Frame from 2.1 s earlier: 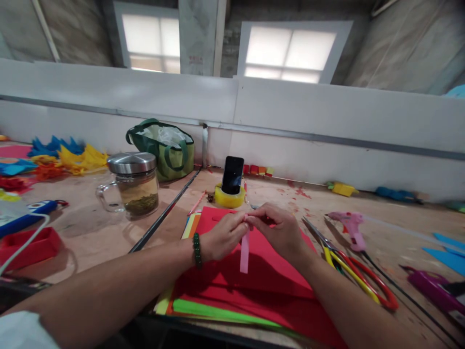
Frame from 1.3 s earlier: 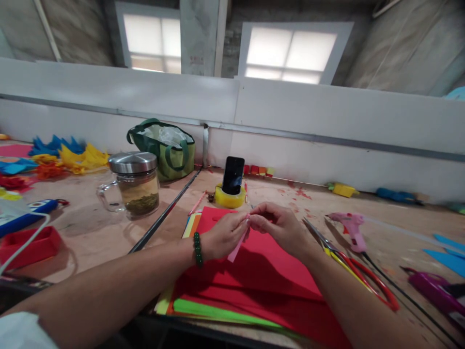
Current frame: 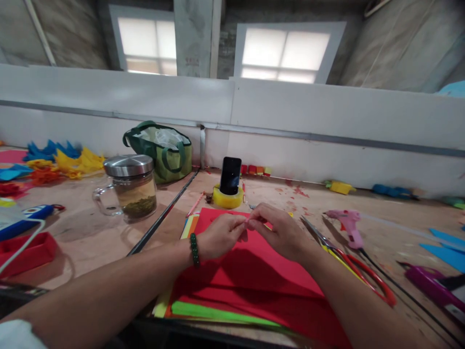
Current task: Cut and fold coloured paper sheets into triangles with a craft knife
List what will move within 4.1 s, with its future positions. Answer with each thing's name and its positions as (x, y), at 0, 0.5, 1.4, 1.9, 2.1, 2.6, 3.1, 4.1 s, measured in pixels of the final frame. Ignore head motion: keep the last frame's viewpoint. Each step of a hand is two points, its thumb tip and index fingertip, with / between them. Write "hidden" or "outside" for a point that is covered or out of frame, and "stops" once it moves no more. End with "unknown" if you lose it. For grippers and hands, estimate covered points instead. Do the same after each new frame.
pink paper strip: (246, 221) (253, 186) (259, 206) (248, 232) (245, 236) (248, 239) (232, 205) (251, 219)
left hand: (250, 224)/(245, 239) (241, 205)/(238, 203) (246, 220)/(245, 236) (243, 213)/(240, 229) (246, 213)/(246, 228) (243, 230)/(249, 232) (248, 209)/(255, 213) (246, 217)/(244, 232)
right hand: (251, 221)/(250, 227) (260, 198)/(260, 210) (249, 214)/(252, 221) (252, 227)/(237, 224) (250, 220)/(243, 221) (246, 218)/(248, 221) (245, 213)/(243, 216) (248, 219)/(244, 221)

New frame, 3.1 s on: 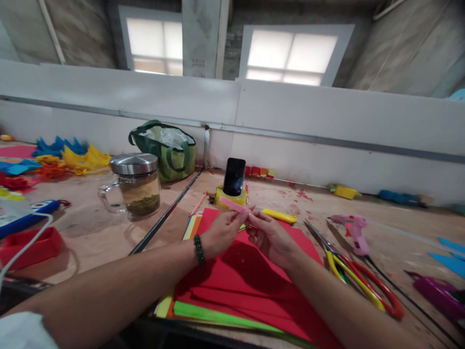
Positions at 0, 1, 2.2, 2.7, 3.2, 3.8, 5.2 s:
pink paper strip: (236, 207) (256, 222) (254, 226) (253, 209) (248, 213) (255, 215) (247, 226)
left hand: (252, 211)/(259, 216) (250, 220)/(247, 235) (257, 236)/(260, 234) (258, 221)/(259, 214) (248, 221)/(255, 213) (256, 228)/(259, 222) (252, 220)/(250, 230)
right hand: (249, 215)/(247, 218) (253, 222)/(248, 223) (255, 219)/(252, 225) (258, 209)/(256, 216) (246, 222)/(249, 212) (250, 221)/(251, 229) (252, 229)/(244, 226)

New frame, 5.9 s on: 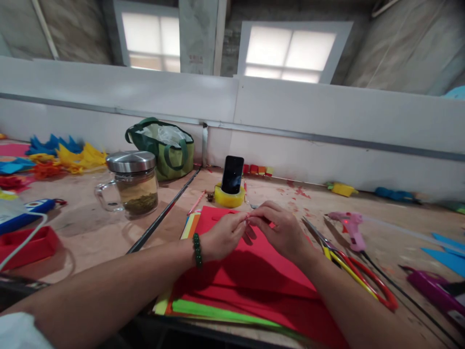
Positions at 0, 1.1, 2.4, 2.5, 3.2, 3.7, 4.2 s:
pink paper strip: (248, 220) (248, 210) (245, 217) (245, 216) (248, 218) (245, 219) (247, 222)
left hand: (253, 223)/(254, 232) (246, 214)/(245, 227) (246, 212)/(244, 231) (246, 211)/(244, 228) (248, 214)/(245, 231) (245, 221)/(248, 228) (246, 231)/(248, 238)

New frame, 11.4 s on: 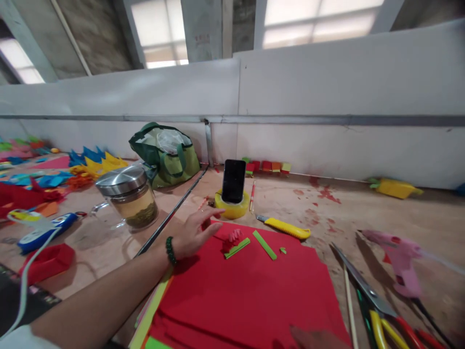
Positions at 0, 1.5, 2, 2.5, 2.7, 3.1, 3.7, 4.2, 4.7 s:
red paper sheet: (243, 286) (243, 286) (243, 286) (243, 286) (243, 286) (243, 286) (243, 286) (238, 296) (237, 309)
folded green paper strip: (238, 248) (235, 233) (222, 221) stops
flat green paper strip: (264, 244) (264, 244) (264, 244) (263, 244) (253, 236) (226, 215) (223, 221) stops
left hand: (223, 224)/(227, 213) (227, 235)/(230, 236) (215, 219)/(217, 221) (214, 228)/(218, 204) (214, 220)/(218, 208) (204, 205)/(202, 196) (209, 313)/(223, 275) (159, 326)/(169, 335) (154, 326)/(162, 335)

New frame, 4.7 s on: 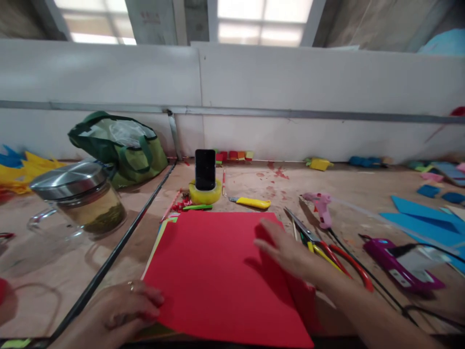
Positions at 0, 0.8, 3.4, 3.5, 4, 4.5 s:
red paper sheet: (222, 271) (225, 259) (229, 273) (231, 246) (232, 149) (232, 166)
left hand: (145, 312)/(155, 316) (228, 324)/(224, 297) (204, 256)/(203, 237) (201, 234)/(203, 222) (196, 153)/(196, 142) (197, 146)/(200, 148)
right hand: (260, 242)/(258, 224) (272, 299)/(269, 310) unknown

